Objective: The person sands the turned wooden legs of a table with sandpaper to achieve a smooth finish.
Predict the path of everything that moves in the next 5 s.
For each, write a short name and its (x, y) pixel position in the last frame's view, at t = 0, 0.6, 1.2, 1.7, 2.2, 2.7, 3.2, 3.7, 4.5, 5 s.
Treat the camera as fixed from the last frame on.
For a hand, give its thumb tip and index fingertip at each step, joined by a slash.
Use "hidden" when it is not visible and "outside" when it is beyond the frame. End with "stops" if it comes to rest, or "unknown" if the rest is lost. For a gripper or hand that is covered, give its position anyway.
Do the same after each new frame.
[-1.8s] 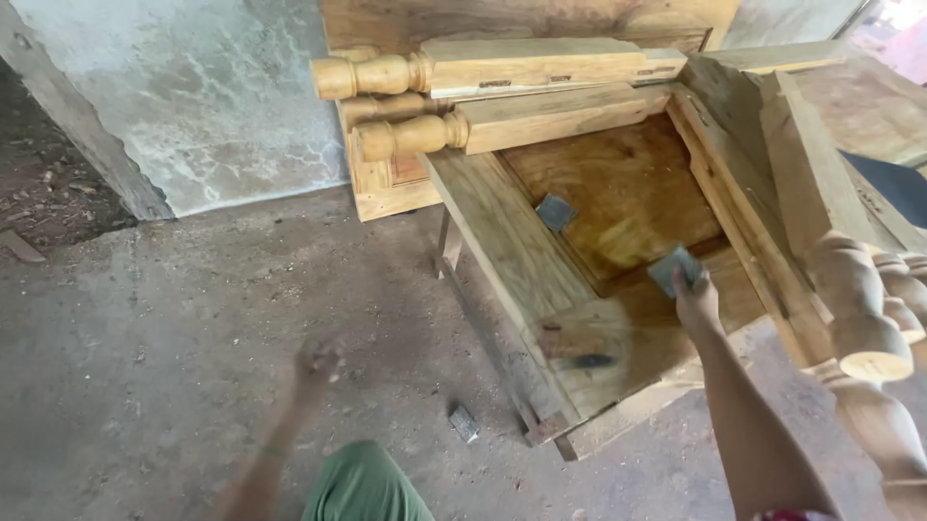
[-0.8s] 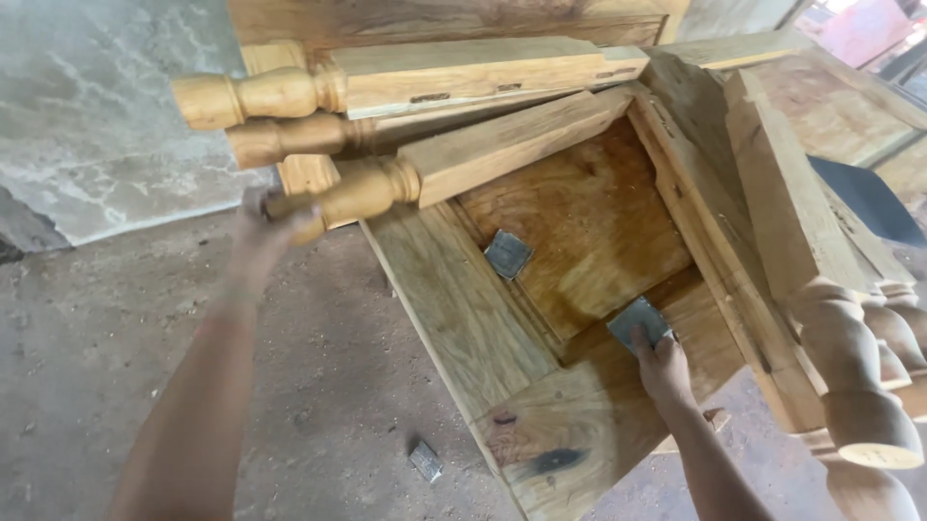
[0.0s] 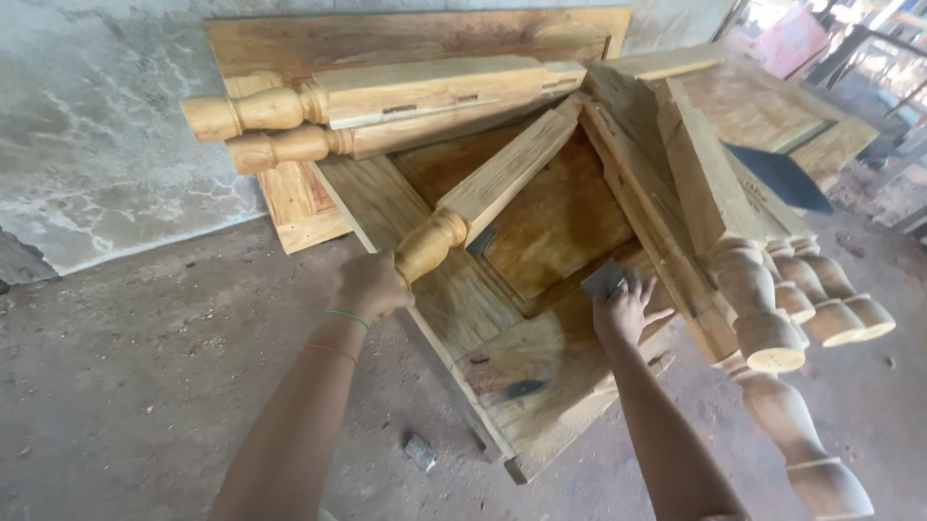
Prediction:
turned wooden table leg: (481, 195) (473, 252) (463, 317) (453, 310) (458, 307) (458, 304) (452, 301) (456, 298) (458, 302) (482, 309)
folded gray sandpaper: (603, 281) (610, 263) (604, 272) (402, 387) (382, 374) (378, 397) (382, 383) (374, 415) (386, 376) (420, 357)
left hand: (406, 301)/(392, 272) (383, 419)/(363, 383) outside/(324, 456) (363, 494)/(301, 459) (359, 489)/(302, 458) (360, 486)/(302, 452) (359, 483)/(302, 454) (360, 478)/(307, 447) (363, 478)/(311, 442) (386, 510)/(345, 472)
right hand: (597, 283)/(618, 278) (602, 266)/(620, 266) (600, 275)/(612, 281) (415, 404)/(414, 386) (378, 389)/(376, 369) (391, 420)/(375, 417) (384, 403)/(376, 409) (401, 366)/(386, 368) (374, 377)/(372, 378) (426, 367)/(401, 367)

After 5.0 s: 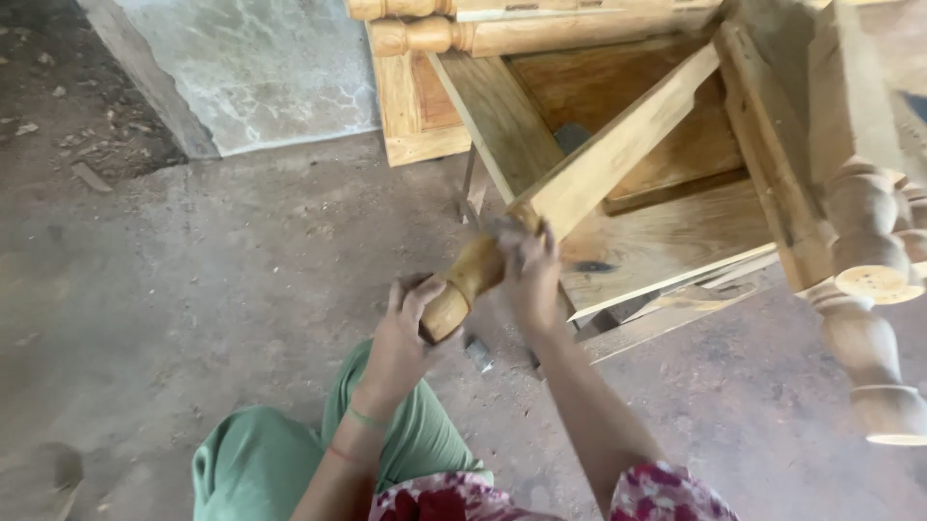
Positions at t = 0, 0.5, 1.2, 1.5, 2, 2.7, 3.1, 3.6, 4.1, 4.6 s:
turned wooden table leg: (571, 191) (566, 200) (562, 196) (558, 194) (562, 196) (551, 192) (558, 195) stops
folded gray sandpaper: (507, 232) (496, 272) (487, 233) (475, 245) (479, 232) (466, 270) (491, 252) (498, 246) (492, 246) (482, 238)
left hand: (460, 334)/(437, 287) (451, 338)/(455, 308) (446, 328)/(449, 297) (445, 334)/(448, 298) (449, 337)/(451, 300) (445, 337)/(449, 299) (441, 330)/(445, 296) (433, 330)/(439, 293) (456, 318)/(437, 278) (455, 314)/(436, 277)
right hand: (510, 241)/(489, 236) (515, 274)/(504, 269) (502, 240)/(495, 234) (488, 253)/(468, 243) (494, 227)/(478, 224) (486, 280)/(470, 269) (504, 265)/(498, 255) (509, 264)/(511, 258) (510, 259)/(498, 245) (494, 243)/(478, 232)

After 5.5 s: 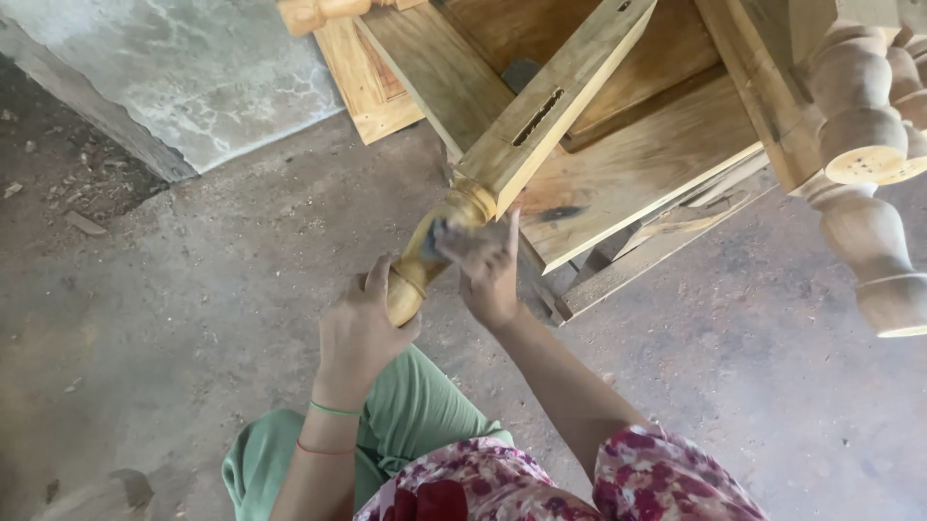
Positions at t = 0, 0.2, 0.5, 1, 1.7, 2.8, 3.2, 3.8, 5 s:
turned wooden table leg: (513, 148) (513, 144) (510, 143) (510, 142) (494, 148) (489, 149) (494, 157) (493, 149) (479, 150)
folded gray sandpaper: (437, 237) (436, 219) (440, 208) (438, 201) (423, 205) (412, 261) (524, 214) (474, 224) (441, 204)
left hand: (411, 313)/(385, 253) (409, 311)/(387, 253) (410, 311)/(387, 253) (409, 309)/(381, 251) (409, 312)/(381, 257) (434, 318)/(363, 243) (427, 333)/(410, 272) (400, 318)/(395, 254) (401, 318)/(387, 254)
right hand: (470, 243)/(440, 236) (461, 232)/(436, 220) (470, 233)/(440, 206) (459, 206)/(438, 196) (445, 208)/(420, 200) (430, 260)/(413, 255) (528, 228)/(525, 219) (476, 237)/(471, 220) (452, 209)/(439, 200)

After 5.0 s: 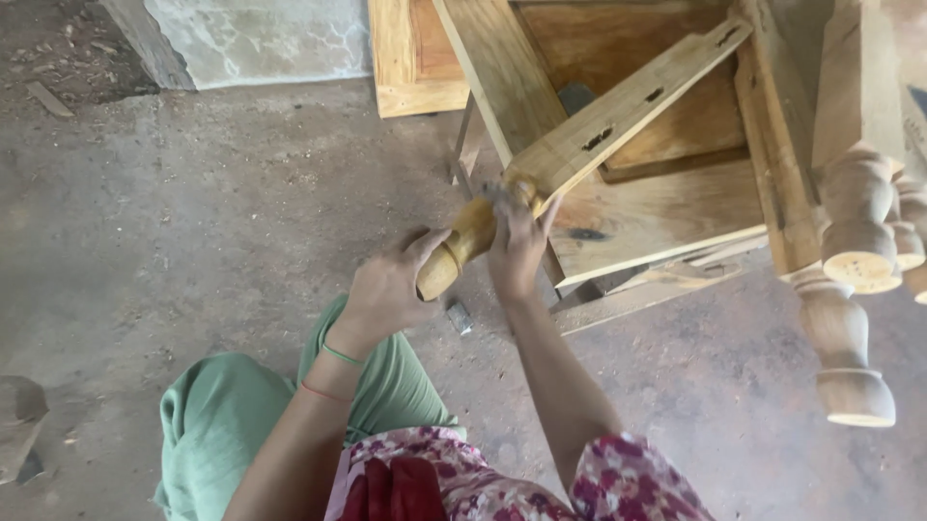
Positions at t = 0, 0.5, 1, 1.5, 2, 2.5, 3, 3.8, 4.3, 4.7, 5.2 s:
folded gray sandpaper: (495, 197) (486, 216) (490, 219) (489, 218) (468, 236) (454, 238) (462, 247) (458, 243) (489, 231) (473, 195) (446, 235)
left hand: (438, 293)/(446, 229) (430, 297)/(442, 229) (428, 296)/(439, 231) (431, 304)/(442, 233) (431, 303)/(421, 200) (430, 300)/(420, 201) (428, 298)/(415, 200) (431, 299)/(419, 199) (428, 300)/(433, 215) (442, 300)/(432, 215) (434, 304)/(411, 198)
right hand: (503, 204)/(495, 193) (506, 235)/(484, 213) (502, 227)/(491, 217) (502, 231)/(494, 214) (484, 252)/(474, 224) (478, 237)/(455, 231) (485, 252)/(462, 241) (482, 259)/(458, 241) (502, 247)/(492, 237) (492, 213)/(477, 190) (472, 233)/(452, 216)

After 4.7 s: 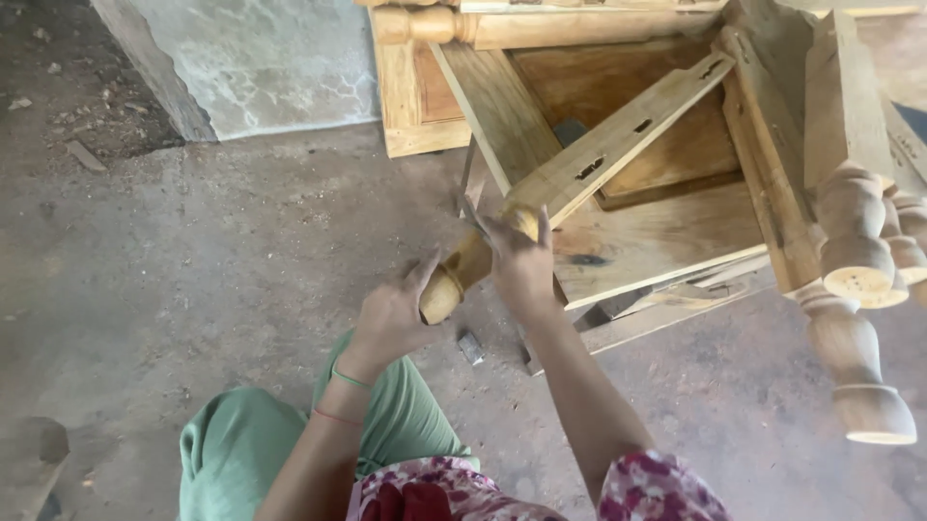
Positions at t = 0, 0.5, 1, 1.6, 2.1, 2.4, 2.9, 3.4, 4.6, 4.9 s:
folded gray sandpaper: (475, 219) (451, 256) (454, 252) (472, 229) (491, 210) (509, 224) (514, 240) (507, 230) (471, 245) (476, 216)
left hand: (448, 318)/(437, 238) (441, 322)/(417, 223) (436, 320)/(417, 222) (435, 322)/(416, 223) (455, 323)/(416, 235) (458, 314)/(435, 264) (442, 320)/(451, 269) (443, 322)/(447, 268) stops
right hand: (494, 235)/(479, 213) (475, 254)/(456, 238) (486, 248)/(462, 243) (491, 232)/(469, 224) (501, 223)/(481, 207) (508, 234)/(505, 221) (515, 247)/(516, 228) (512, 242)/(510, 219) (489, 250)/(471, 241) (488, 211)/(472, 206)

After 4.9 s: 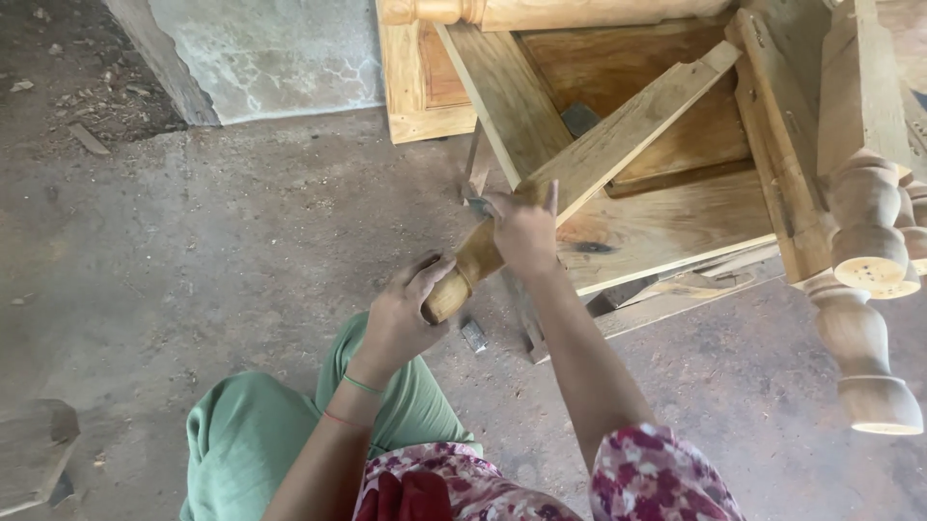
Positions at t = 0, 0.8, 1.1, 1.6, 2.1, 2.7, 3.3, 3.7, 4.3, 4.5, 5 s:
folded gray sandpaper: (482, 205) (462, 257) (483, 195) (472, 209) (457, 235) (469, 262) (502, 241) (497, 201) (492, 193) (501, 222) (505, 218)
left hand: (451, 312)/(449, 259) (458, 311)/(436, 261) (450, 303)/(434, 262) (461, 312)/(426, 238) (465, 310)/(422, 229) (462, 310)/(430, 233) (462, 306)/(421, 227) (451, 301)/(421, 224) (453, 308)/(419, 226) (452, 306)/(421, 226) (451, 305)/(426, 221)
right hand: (494, 201)/(478, 195) (483, 273)/(467, 255) (502, 204)/(481, 190) (476, 221)/(458, 215) (483, 237)/(463, 221) (478, 276)/(471, 252) (503, 261)/(502, 238) (512, 214)/(503, 199) (512, 199)/(498, 181) (518, 234)/(505, 215) (513, 229)/(508, 214)

